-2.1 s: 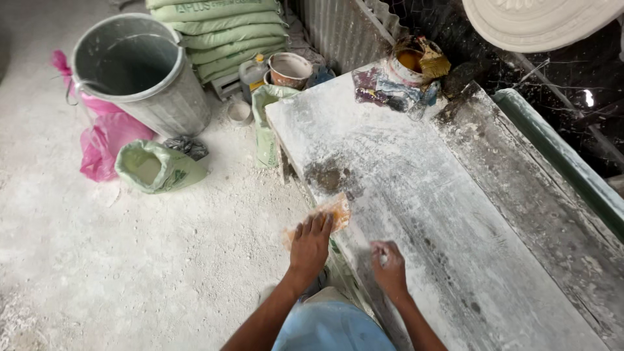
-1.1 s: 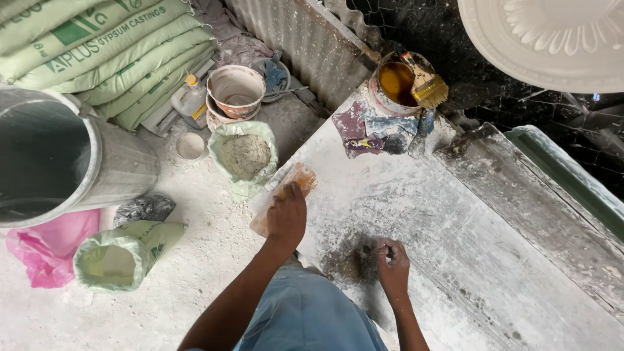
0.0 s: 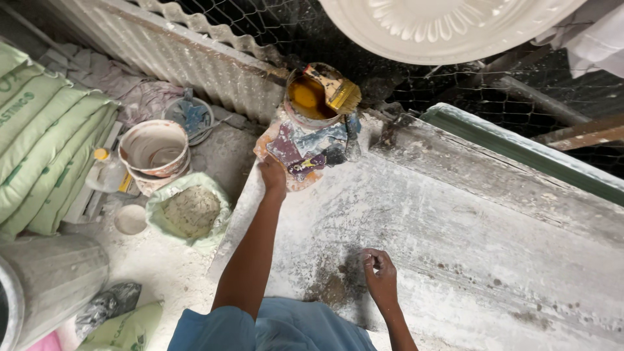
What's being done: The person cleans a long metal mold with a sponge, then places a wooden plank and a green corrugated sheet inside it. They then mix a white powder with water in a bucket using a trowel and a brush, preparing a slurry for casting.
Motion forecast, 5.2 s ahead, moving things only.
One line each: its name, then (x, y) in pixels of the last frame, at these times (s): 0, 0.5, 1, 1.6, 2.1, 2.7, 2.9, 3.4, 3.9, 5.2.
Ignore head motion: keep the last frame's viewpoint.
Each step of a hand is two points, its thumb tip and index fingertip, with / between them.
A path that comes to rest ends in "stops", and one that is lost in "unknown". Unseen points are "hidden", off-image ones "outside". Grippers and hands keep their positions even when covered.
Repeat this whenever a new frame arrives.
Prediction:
orange plastic scraper: (287, 168) (305, 175) stops
long brown mold with gray back: (507, 177) (507, 177) (507, 177) (592, 225) (522, 256) (535, 315) (529, 339) (534, 350) (596, 349) (531, 249)
left hand: (264, 149)/(267, 156) (277, 169)/(285, 175) (433, 190)/(439, 175) (449, 169)/(447, 158) (403, 237)/(409, 237) (365, 276)/(373, 265) (365, 271)/(373, 261) (374, 279)/(384, 272) (407, 257)/(418, 250) (427, 248)/(441, 230)
right hand: (367, 257)/(365, 252) (371, 273)/(369, 265) (406, 287)/(410, 279) (504, 303)/(494, 298) (572, 290)/(555, 283) (530, 332)/(516, 320) outside/(496, 338) outside outside/(549, 347) (549, 274)/(538, 292)

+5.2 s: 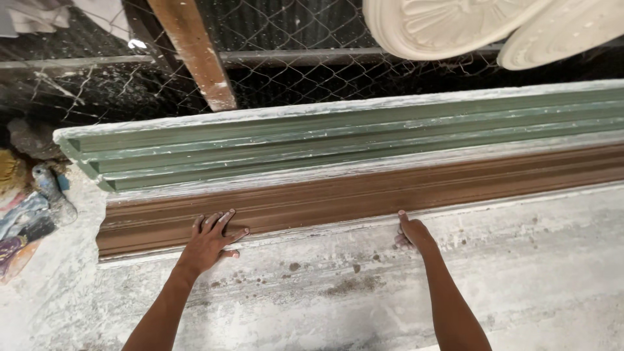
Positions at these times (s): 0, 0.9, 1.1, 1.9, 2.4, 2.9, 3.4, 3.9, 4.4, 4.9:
long brown mold with gray back: (361, 197) (310, 200) stops
long green ribbed mold: (346, 132) (379, 145) (399, 167) (448, 252) outside outside (403, 327) (442, 335) (317, 336) outside
left hand: (238, 258)/(250, 230) (293, 133)/(281, 119) (295, 175)/(290, 156) (260, 333)/(267, 277) outside/(272, 326) (252, 326)/(257, 301) (294, 285)/(294, 265) (329, 276)/(331, 257) (203, 302)/(187, 289) (124, 342)/(116, 335)
right hand: (401, 209)/(401, 233) (424, 213)/(418, 207) (482, 196)/(472, 194) (560, 225)/(544, 228) (533, 304)/(521, 313) (492, 267)/(479, 288) (438, 316)/(468, 320) (458, 317)/(482, 330) (436, 311)/(450, 317) (434, 313)/(438, 311)

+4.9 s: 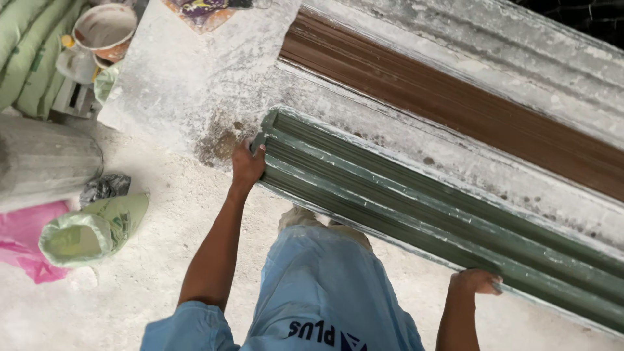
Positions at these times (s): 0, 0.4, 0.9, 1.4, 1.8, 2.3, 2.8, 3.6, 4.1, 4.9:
long brown mold with gray back: (453, 107) (453, 107) (453, 107) (526, 139) (533, 152) (576, 96) (517, 80) (478, 34) stops
long green ribbed mold: (439, 219) (466, 221) outside outside outside outside outside outside (511, 239) (477, 253)
left hand: (265, 144)/(258, 136) (263, 144)/(257, 140) (347, 135)/(350, 123) (378, 125)/(388, 117) (370, 119)/(375, 117) (431, 32)/(431, 27) (430, 5)/outside (330, 118)/(325, 95) (262, 153)/(246, 132) (275, 141)/(259, 138)
right hand: (512, 276)/(510, 277) (505, 276)/(502, 278) (537, 253)/(548, 250) (555, 167)/(568, 183) (588, 178)/(573, 182) outside outside (537, 237)/(538, 233) (479, 260)/(462, 270) (462, 249)/(442, 265)

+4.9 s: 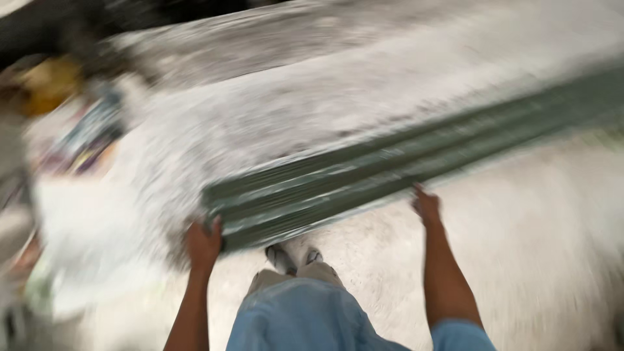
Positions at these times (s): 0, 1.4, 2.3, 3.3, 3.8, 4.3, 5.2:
long green ribbed mold: (400, 164) hidden hidden (258, 177) stops
plaster-coated orange bucket: hidden outside outside (32, 230) (7, 233) stops
black plastic scoop container: hidden (5, 255) outside (25, 215) (71, 218) (83, 214) (66, 210)
left hand: (220, 216)/(206, 224) (3, 260)/(20, 262) (19, 310)/(21, 321) (51, 274)/(32, 271) (44, 218)/(34, 221) (42, 217)/(54, 203) (68, 218)/(32, 210)
right hand: (412, 175)/(412, 197) (103, 241)/(104, 228) outside (52, 228)/(26, 176) (80, 204)/(94, 183) (84, 192)/(95, 198) (80, 202)/(103, 196)

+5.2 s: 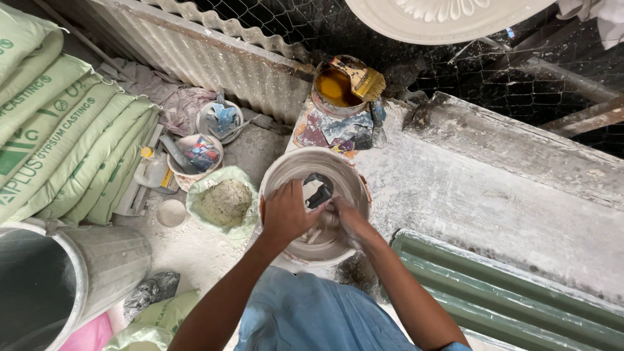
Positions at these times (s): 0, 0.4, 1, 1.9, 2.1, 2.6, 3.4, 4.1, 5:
black plastic scoop container: (316, 192) (327, 194) (313, 217) (316, 195) (312, 196) (323, 197) (324, 188) (327, 193) (233, 160)
left hand: (328, 207)/(304, 180) (323, 197)/(312, 173) (344, 151)/(349, 142) (319, 197)/(313, 167) (316, 214)/(305, 177) (314, 203)/(311, 185) (315, 203)/(306, 179) (328, 216)/(308, 191) (222, 174)/(211, 152)
right hand: (330, 193)/(327, 189) (320, 209)/(332, 174) (308, 236)/(317, 203) (336, 190)/(326, 187) (336, 182)/(317, 191) (329, 203)/(335, 173) (345, 193)/(335, 165) (346, 193)/(334, 169) (326, 197)/(339, 157)

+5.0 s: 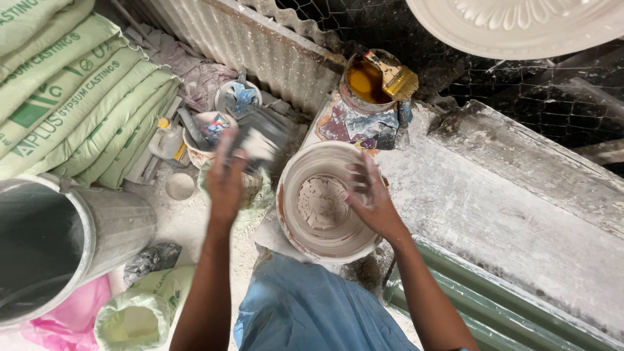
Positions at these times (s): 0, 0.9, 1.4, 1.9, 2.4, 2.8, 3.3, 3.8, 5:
plaster-coated orange bucket: (331, 202) (340, 204) (382, 206) (385, 218) (383, 227) (368, 230) (337, 195) (332, 221) (323, 203)
black plastic scoop container: (257, 142) (267, 188) (271, 187) (330, 147) (370, 150) (385, 128) (385, 120) stops
left hand: (244, 156)/(236, 131) (257, 182)/(249, 165) (263, 188)/(261, 177) (314, 138)/(328, 142) (354, 137)/(358, 145) (371, 113)/(369, 117) (292, 176)/(307, 181) (290, 203)/(309, 206) (280, 208)/(271, 187)
right hand: (346, 192)/(364, 153) (384, 210)/(387, 197) (422, 231)/(429, 215) (421, 243)/(428, 229) (424, 251)/(430, 234) (416, 242)/(419, 224) (377, 212)/(369, 199) (361, 222)/(350, 210) (357, 180)/(368, 163)

